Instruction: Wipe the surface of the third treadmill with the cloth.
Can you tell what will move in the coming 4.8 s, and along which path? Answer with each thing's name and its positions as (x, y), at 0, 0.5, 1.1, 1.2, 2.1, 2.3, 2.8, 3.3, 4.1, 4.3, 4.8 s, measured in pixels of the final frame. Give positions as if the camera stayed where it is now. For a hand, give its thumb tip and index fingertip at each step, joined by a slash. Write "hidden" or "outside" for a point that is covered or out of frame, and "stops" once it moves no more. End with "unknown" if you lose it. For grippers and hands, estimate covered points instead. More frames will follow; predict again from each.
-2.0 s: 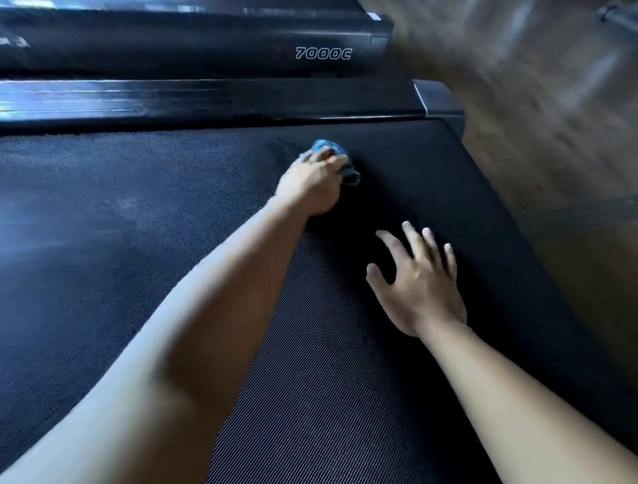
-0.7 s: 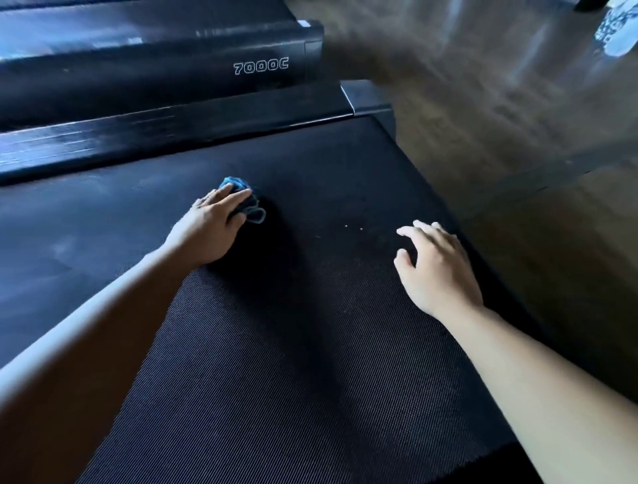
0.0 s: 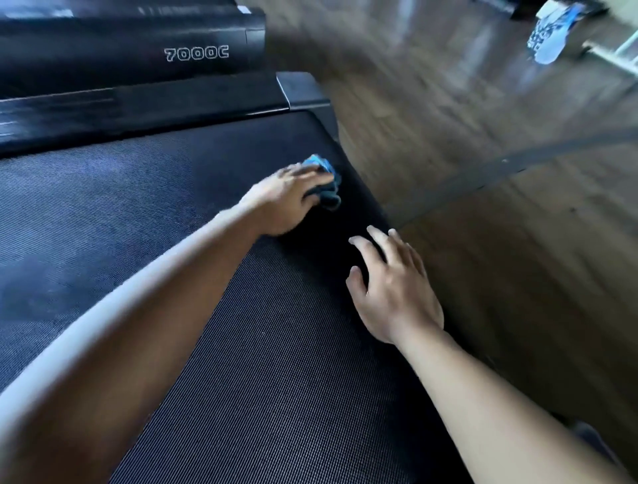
blue cloth: (322, 178) (247, 171) (239, 212) (224, 188) (349, 179) (359, 215) (413, 322) (312, 397) outside outside (254, 440)
left hand: (315, 195)/(328, 174) (251, 186)/(255, 162) (232, 236)/(244, 209) (224, 207)/(232, 180) (342, 193)/(356, 172) (355, 233)/(370, 208) (411, 357)/(427, 319) (312, 447)/(324, 390) outside/(221, 439) outside outside
right hand: (357, 268)/(354, 240) (361, 271)/(359, 240) (359, 271)/(357, 242) (359, 272)/(356, 242) (360, 267)/(355, 239) (384, 289)/(380, 260) (451, 428)/(465, 379) outside/(454, 447) outside/(310, 454) outside/(261, 458) outside/(247, 434)

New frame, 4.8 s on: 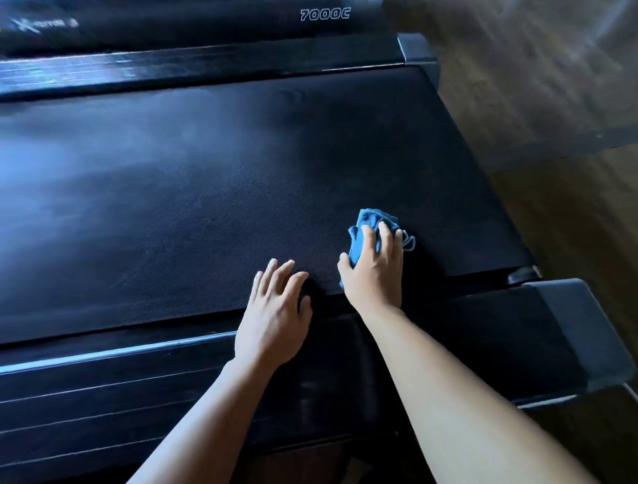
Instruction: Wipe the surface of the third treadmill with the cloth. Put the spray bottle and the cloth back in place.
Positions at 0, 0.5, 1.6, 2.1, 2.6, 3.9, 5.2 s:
blue cloth: (373, 234) (361, 235) (241, 248) (29, 254) outside outside outside
clear spray bottle with white and red nozzle: hidden hidden outside outside outside outside (200, 116)
left hand: (304, 298)/(302, 278) (297, 298)/(302, 285) (146, 319)/(155, 302) outside outside outside outside
right hand: (344, 260)/(368, 233) (354, 255)/(361, 226) (246, 266)/(248, 228) (38, 274)/(34, 229) outside outside outside

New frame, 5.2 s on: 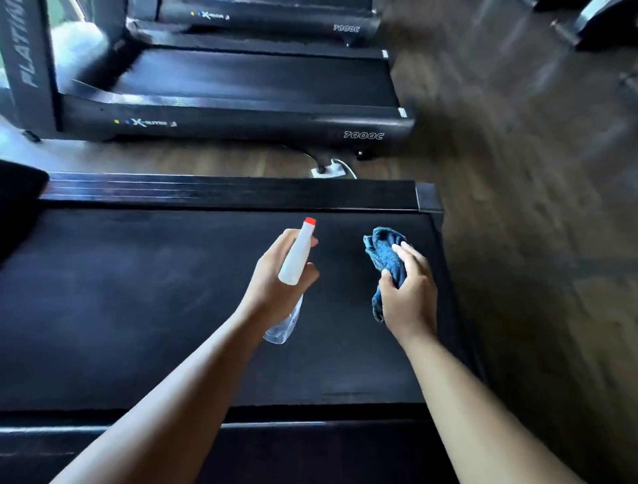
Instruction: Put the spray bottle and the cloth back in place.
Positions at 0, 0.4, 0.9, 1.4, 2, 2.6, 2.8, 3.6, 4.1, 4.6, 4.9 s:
blue cloth: (386, 259) (604, 174) outside hidden hidden hidden hidden hidden hidden hidden hidden
clear spray bottle with white and red nozzle: (289, 289) (375, 253) (561, 232) outside hidden hidden hidden hidden hidden hidden hidden
left hand: (307, 270)/(315, 248) (482, 184)/(512, 139) outside unknown
right hand: (388, 274)/(395, 249) (613, 194)/(622, 154) outside unknown

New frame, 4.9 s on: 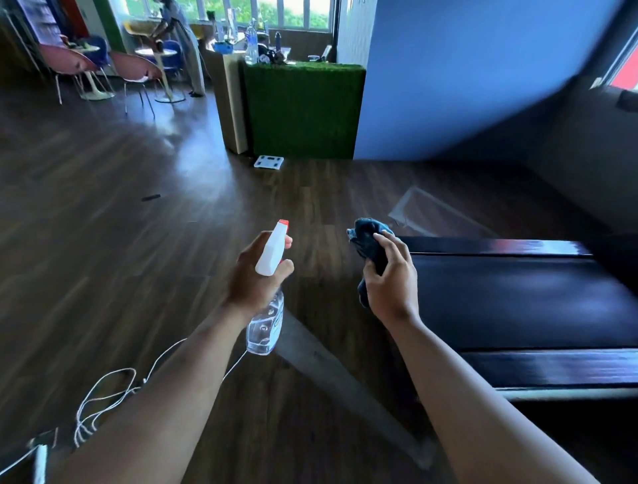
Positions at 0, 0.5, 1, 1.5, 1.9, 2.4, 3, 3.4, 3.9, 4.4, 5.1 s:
blue cloth: (369, 247) (368, 179) (336, 136) (340, 112) (343, 93) (339, 81) (344, 69) (347, 62) (348, 60) (348, 59) (356, 60)
clear spray bottle with white and red nozzle: (268, 291) (302, 194) (291, 148) (305, 122) (315, 101) (313, 83) (323, 68) (327, 63) (330, 56) (334, 53) (345, 47)
left hand: (289, 263)/(289, 246) (316, 174)/(316, 162) (303, 134)/(303, 127) (314, 112)/(314, 107) (321, 91)/(321, 89) (319, 76)/(321, 73) (328, 62)/(329, 58) (332, 58)/(333, 55) (334, 52)/(336, 49) (338, 49)/(339, 46) (349, 45)/(351, 40)
right hand: (370, 260)/(375, 234) (369, 187)/(372, 170) (336, 141)/(340, 129) (340, 117)/(343, 108) (343, 97)/(346, 90) (338, 84)/(341, 79) (344, 72)/(346, 67) (347, 65)/(349, 60) (347, 62)/(350, 58) (348, 61)/(350, 57) (354, 61)/(357, 59)

